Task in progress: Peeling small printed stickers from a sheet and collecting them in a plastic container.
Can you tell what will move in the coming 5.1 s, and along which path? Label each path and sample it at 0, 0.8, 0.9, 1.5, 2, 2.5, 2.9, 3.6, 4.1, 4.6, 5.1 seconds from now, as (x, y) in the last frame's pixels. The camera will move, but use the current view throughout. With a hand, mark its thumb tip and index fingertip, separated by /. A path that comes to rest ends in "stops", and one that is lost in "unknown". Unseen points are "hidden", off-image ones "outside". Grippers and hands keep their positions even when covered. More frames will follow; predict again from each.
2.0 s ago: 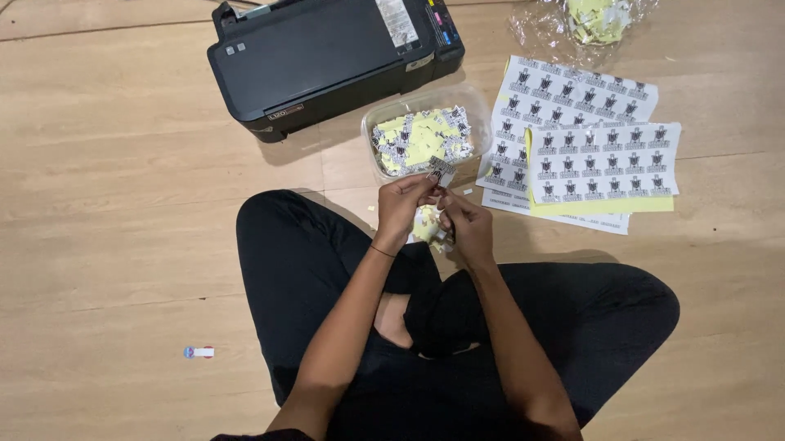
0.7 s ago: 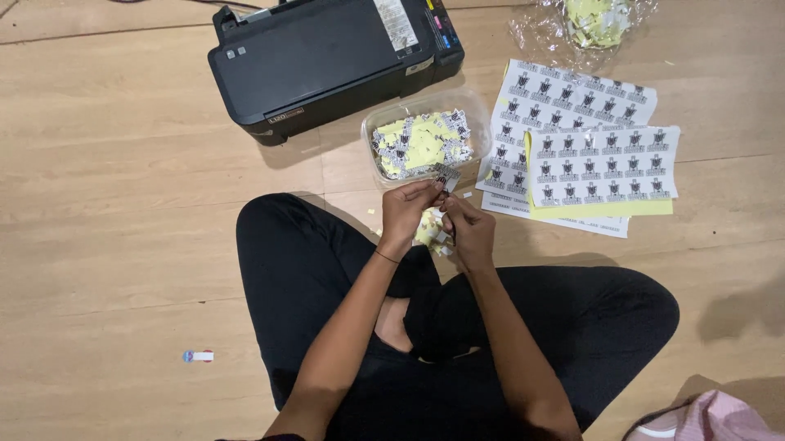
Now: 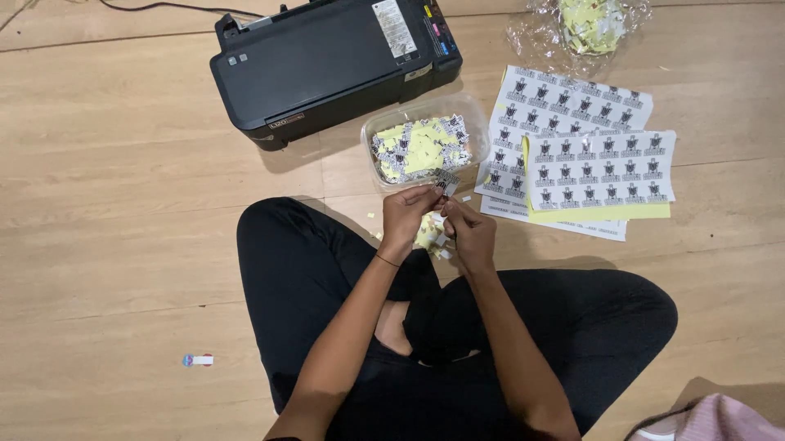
left hand: (439, 193)/(435, 187) (437, 192)/(433, 183) (435, 192)/(431, 183) (442, 194)/(440, 173) stops
right hand: (448, 204)/(442, 206) (447, 206)/(448, 197) stops

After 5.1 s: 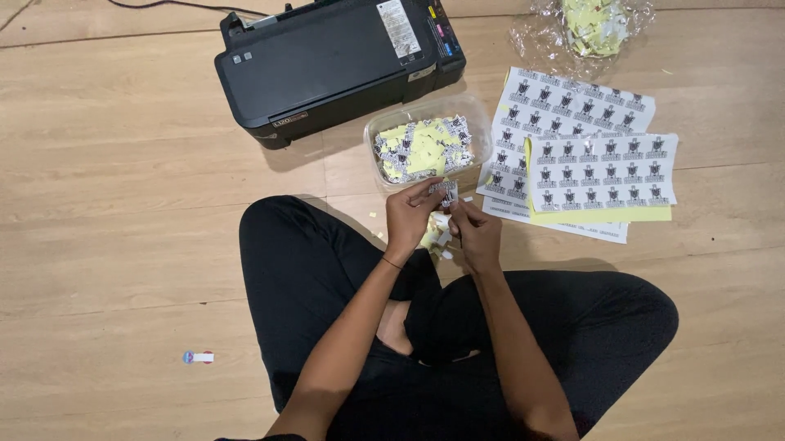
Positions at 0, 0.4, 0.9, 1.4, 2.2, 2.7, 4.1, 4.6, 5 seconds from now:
small black-handled cutting tool: (456, 228) (470, 211) (464, 226) (454, 227) (458, 232) (458, 231) hidden hidden (462, 225)
left hand: (446, 191)/(443, 176) (442, 197)/(450, 179) (442, 191)/(437, 183) (438, 189)/(431, 180) (441, 195)/(436, 186) (442, 195)/(438, 185) (437, 194)/(446, 188) (452, 208)/(450, 180) (446, 198)/(445, 179)
right hand: (453, 205)/(455, 196) (453, 205)/(461, 194) (463, 201)/(457, 202) (448, 207)/(452, 193) (451, 202)/(455, 193) (450, 201)/(454, 192) (466, 197)/(481, 183) (459, 199)/(474, 182) (467, 196)/(455, 192)

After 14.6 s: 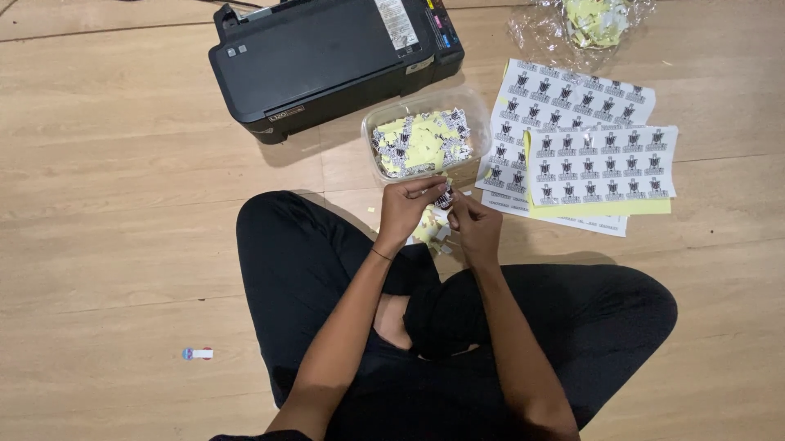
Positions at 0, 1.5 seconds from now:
right hand: (455, 198)/(452, 187) (455, 196)/(444, 202)

